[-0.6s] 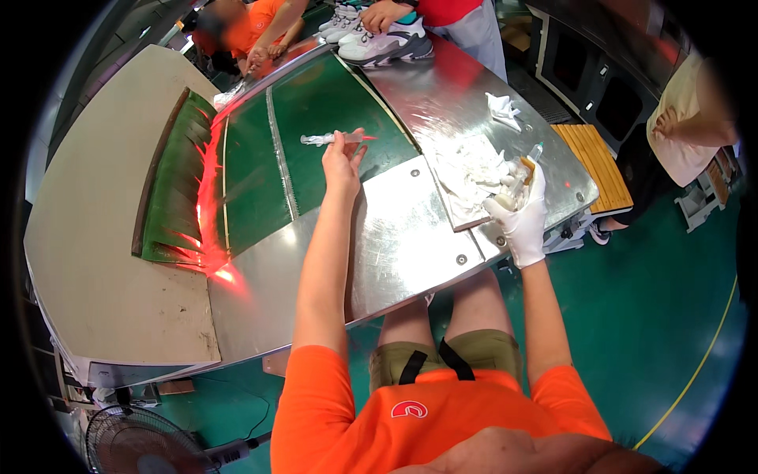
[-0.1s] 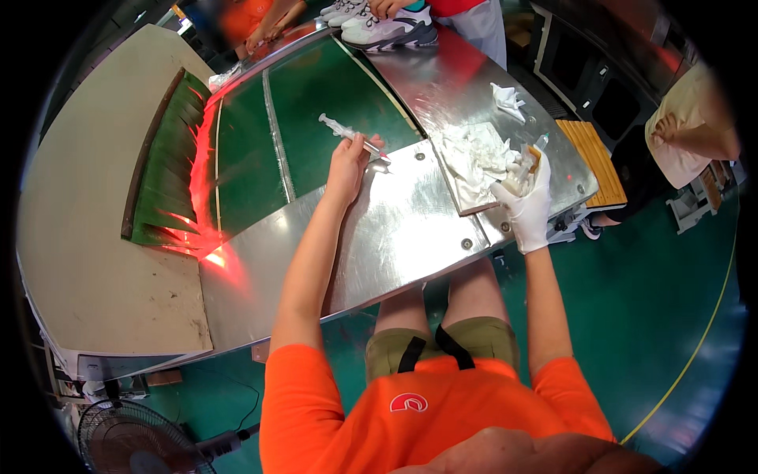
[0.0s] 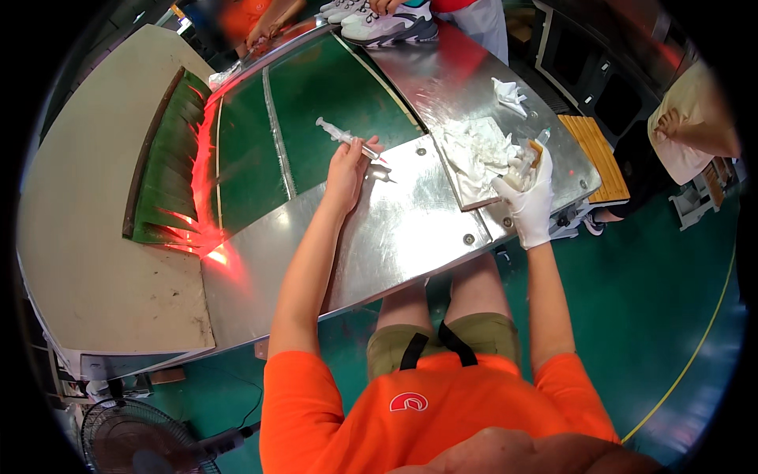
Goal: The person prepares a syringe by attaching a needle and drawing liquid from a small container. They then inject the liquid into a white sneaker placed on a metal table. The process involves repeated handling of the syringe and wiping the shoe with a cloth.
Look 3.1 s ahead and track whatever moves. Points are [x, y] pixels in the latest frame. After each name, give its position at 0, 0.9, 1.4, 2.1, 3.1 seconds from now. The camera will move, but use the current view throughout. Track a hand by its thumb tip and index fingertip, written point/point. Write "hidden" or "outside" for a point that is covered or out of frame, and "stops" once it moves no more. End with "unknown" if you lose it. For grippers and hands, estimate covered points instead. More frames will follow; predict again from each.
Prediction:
clear syringe with red needle: [348, 139] [368, 112] [405, 92] [418, 91] [412, 87]
left hand: [354, 138]/[367, 143] [386, 114]/[393, 120] [424, 104]/[414, 103] [433, 104]/[425, 99] [431, 102]/[420, 99]

